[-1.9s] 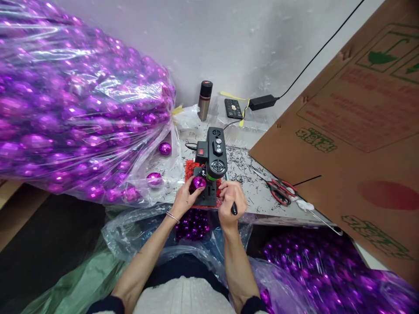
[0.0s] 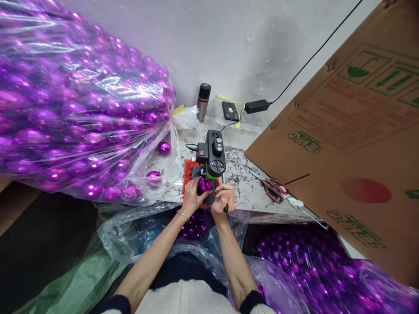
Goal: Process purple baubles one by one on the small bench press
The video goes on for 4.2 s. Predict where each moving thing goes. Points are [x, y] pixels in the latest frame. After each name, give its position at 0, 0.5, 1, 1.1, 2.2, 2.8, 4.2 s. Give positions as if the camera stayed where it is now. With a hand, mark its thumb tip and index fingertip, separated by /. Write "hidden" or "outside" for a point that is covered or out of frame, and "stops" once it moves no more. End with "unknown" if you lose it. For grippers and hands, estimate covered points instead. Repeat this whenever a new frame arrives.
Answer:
black press lever handle: [225, 208] [228, 206] [227, 207] [229, 207] [238, 198] [235, 202] [226, 209]
purple bauble: [205, 184] [188, 213] hidden hidden hidden hidden hidden
purple bauble: [164, 148] [164, 148] [163, 146] [169, 153] [192, 183] [203, 185] [206, 184]
left hand: [208, 189]/[202, 179] [176, 160]/[172, 152] [172, 150]/[164, 143] [175, 155]/[167, 148] [194, 182]/[191, 179] [206, 192]/[200, 179] [208, 191]/[204, 180]
right hand: [225, 194]/[215, 200] [227, 191]/[216, 199] [226, 191]/[215, 198] [228, 190]/[216, 198] [233, 179]/[223, 193] [230, 184]/[220, 193] [225, 196]/[214, 200]

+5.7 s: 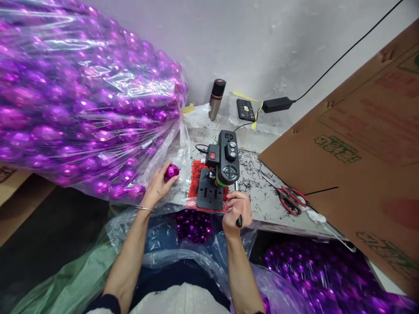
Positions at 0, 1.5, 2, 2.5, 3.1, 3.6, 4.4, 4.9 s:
purple bauble: [172, 172] [214, 188] [214, 189] [214, 189] [215, 189] [196, 237] hidden hidden
left hand: [178, 177]/[172, 164] [217, 196]/[211, 181] [218, 196]/[212, 181] [218, 195]/[211, 181] [218, 195]/[212, 180] [155, 182]/[163, 175] [175, 164]/[175, 159] [158, 149]/[157, 148]

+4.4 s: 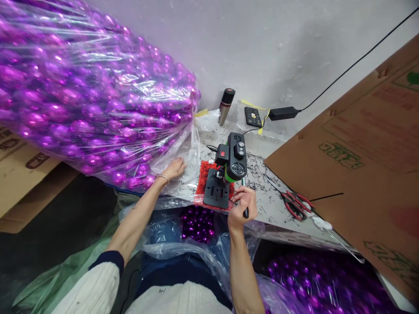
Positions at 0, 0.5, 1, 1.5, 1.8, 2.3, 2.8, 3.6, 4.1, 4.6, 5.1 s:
black press lever handle: [245, 212] [245, 213] [244, 212] [255, 208] [257, 206] [253, 209] [250, 212] [243, 215] [235, 213] [245, 213] [245, 214]
purple bauble: hidden hidden [176, 149] [207, 183] [215, 186] [218, 190] [220, 189] [219, 189] [220, 189] [211, 206] hidden
left hand: [184, 163]/[184, 160] [169, 149]/[168, 148] [181, 148]/[178, 147] [209, 185]/[206, 174] [219, 194]/[214, 179] [222, 198]/[218, 182] [224, 196]/[220, 181] [224, 197]/[220, 181] [224, 196]/[220, 181] [209, 199]/[206, 183] [172, 152]/[173, 151]
right hand: [247, 196]/[232, 202] [245, 195]/[232, 201] [245, 196]/[232, 202] [254, 187]/[239, 197] [256, 185]/[241, 196] [253, 188]/[239, 197] [249, 194]/[235, 200] [244, 200]/[231, 202] [238, 202]/[228, 204] [246, 197]/[233, 202] [245, 198]/[232, 202]

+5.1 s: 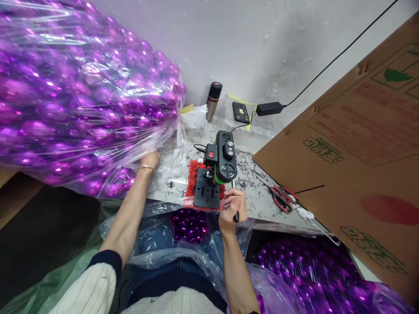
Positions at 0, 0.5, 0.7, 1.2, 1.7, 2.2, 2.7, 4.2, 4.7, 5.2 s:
black press lever handle: [236, 216] [235, 216] [235, 216] [246, 213] [244, 214] [243, 215] [234, 217] stops
purple bauble: hidden hidden [167, 155] [197, 183] [206, 185] [210, 188] [210, 188] [200, 233] hidden hidden
right hand: [235, 200]/[223, 205] [235, 199]/[222, 205] [236, 199]/[223, 205] [244, 191]/[229, 203] [241, 193]/[228, 202] [240, 195]/[227, 203] [234, 201]/[221, 204] [237, 198]/[224, 205] [236, 199]/[224, 205] [234, 200]/[223, 205]

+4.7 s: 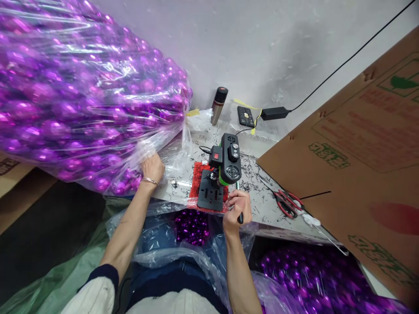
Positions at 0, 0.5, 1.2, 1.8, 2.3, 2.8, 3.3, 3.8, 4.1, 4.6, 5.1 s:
purple bauble: hidden [160, 153] [200, 183] [211, 187] [216, 189] [216, 187] [215, 188] [216, 188] [215, 190] [198, 229] hidden
purple bauble: hidden [173, 150] [173, 150] [173, 150] [173, 150] [173, 150] [173, 150] [173, 150] [173, 150] [173, 150] [184, 166]
left hand: [157, 160]/[155, 156] [167, 162]/[161, 152] [201, 184]/[202, 176] [212, 195]/[210, 182] [217, 196]/[214, 182] [216, 197]/[213, 183] [217, 197]/[213, 183] [217, 197]/[213, 183] [217, 197]/[213, 183] [184, 169]/[182, 158] unknown

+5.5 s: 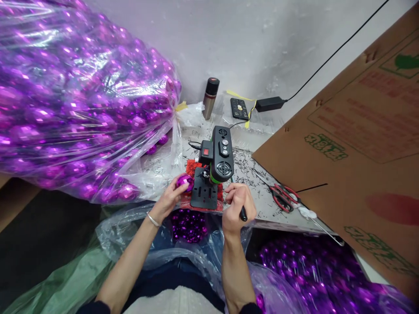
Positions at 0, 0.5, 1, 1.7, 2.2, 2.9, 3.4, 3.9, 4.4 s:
black press lever handle: [243, 214] [240, 215] [236, 217] [229, 219] [227, 216] [234, 217] [236, 215] [241, 213] [246, 209]
purple bauble: [185, 183] [204, 189] [209, 187] [208, 187] [208, 188] [185, 238] hidden hidden hidden
purple bauble: hidden hidden hidden hidden hidden hidden [163, 157] [190, 186] [200, 183]
left hand: [189, 183]/[188, 175] [208, 195]/[204, 181] [212, 195]/[207, 181] [211, 195]/[208, 180] [211, 194]/[208, 179] [158, 152]/[156, 141] [163, 156]/[165, 153] [191, 184]/[187, 179] [205, 188]/[198, 177]
right hand: [240, 190]/[226, 202] [238, 193]/[223, 203] [233, 198]/[220, 205] [230, 204]/[217, 206] [230, 202]/[217, 207] [234, 197]/[220, 206] [235, 196]/[221, 204] [239, 190]/[225, 202] [242, 185]/[228, 199]

